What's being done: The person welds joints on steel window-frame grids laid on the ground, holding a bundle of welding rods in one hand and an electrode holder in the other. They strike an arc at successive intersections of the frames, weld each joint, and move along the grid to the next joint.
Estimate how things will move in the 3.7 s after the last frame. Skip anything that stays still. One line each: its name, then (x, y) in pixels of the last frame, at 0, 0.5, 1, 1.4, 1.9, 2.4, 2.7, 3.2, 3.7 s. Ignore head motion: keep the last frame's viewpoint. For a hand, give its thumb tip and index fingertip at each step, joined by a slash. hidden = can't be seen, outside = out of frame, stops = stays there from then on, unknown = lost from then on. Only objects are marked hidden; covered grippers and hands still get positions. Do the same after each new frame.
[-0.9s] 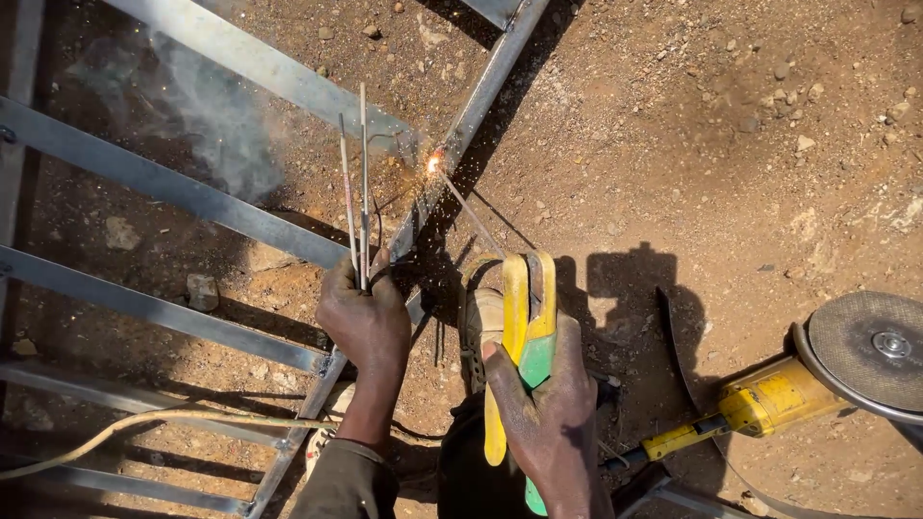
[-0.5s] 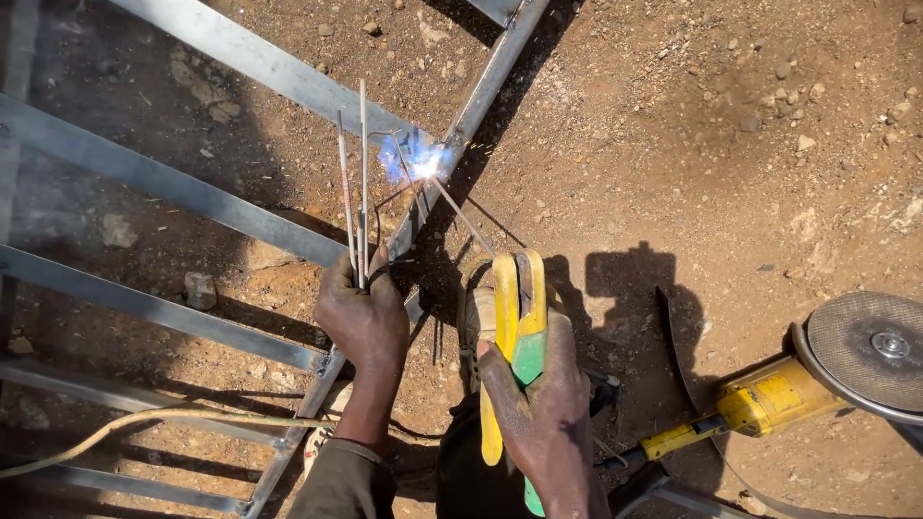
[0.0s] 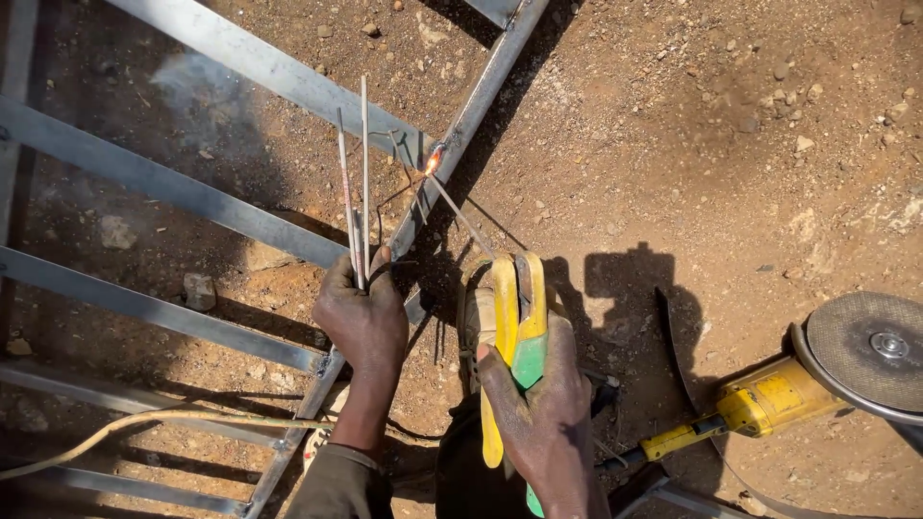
yellow and green electrode holder: (519, 353) (523, 350) (516, 349) (520, 346) (520, 341) (522, 333) (525, 329) (524, 326) (522, 340)
left hand: (382, 248)/(378, 256) (381, 250)/(375, 287) (379, 273)/(385, 276) (380, 248)/(381, 267) (381, 249)/(385, 268) (384, 250)/(385, 263) (383, 250)/(380, 257) (388, 255)/(384, 261) (386, 251)/(385, 252)
right hand: (486, 353)/(524, 328) (485, 348)/(527, 324) (481, 347)/(524, 325) (483, 343)/(527, 320) (484, 335)/(529, 308) (485, 329)/(531, 306) (487, 321)/(530, 307) (486, 321)/(530, 296) (484, 336)/(527, 321)

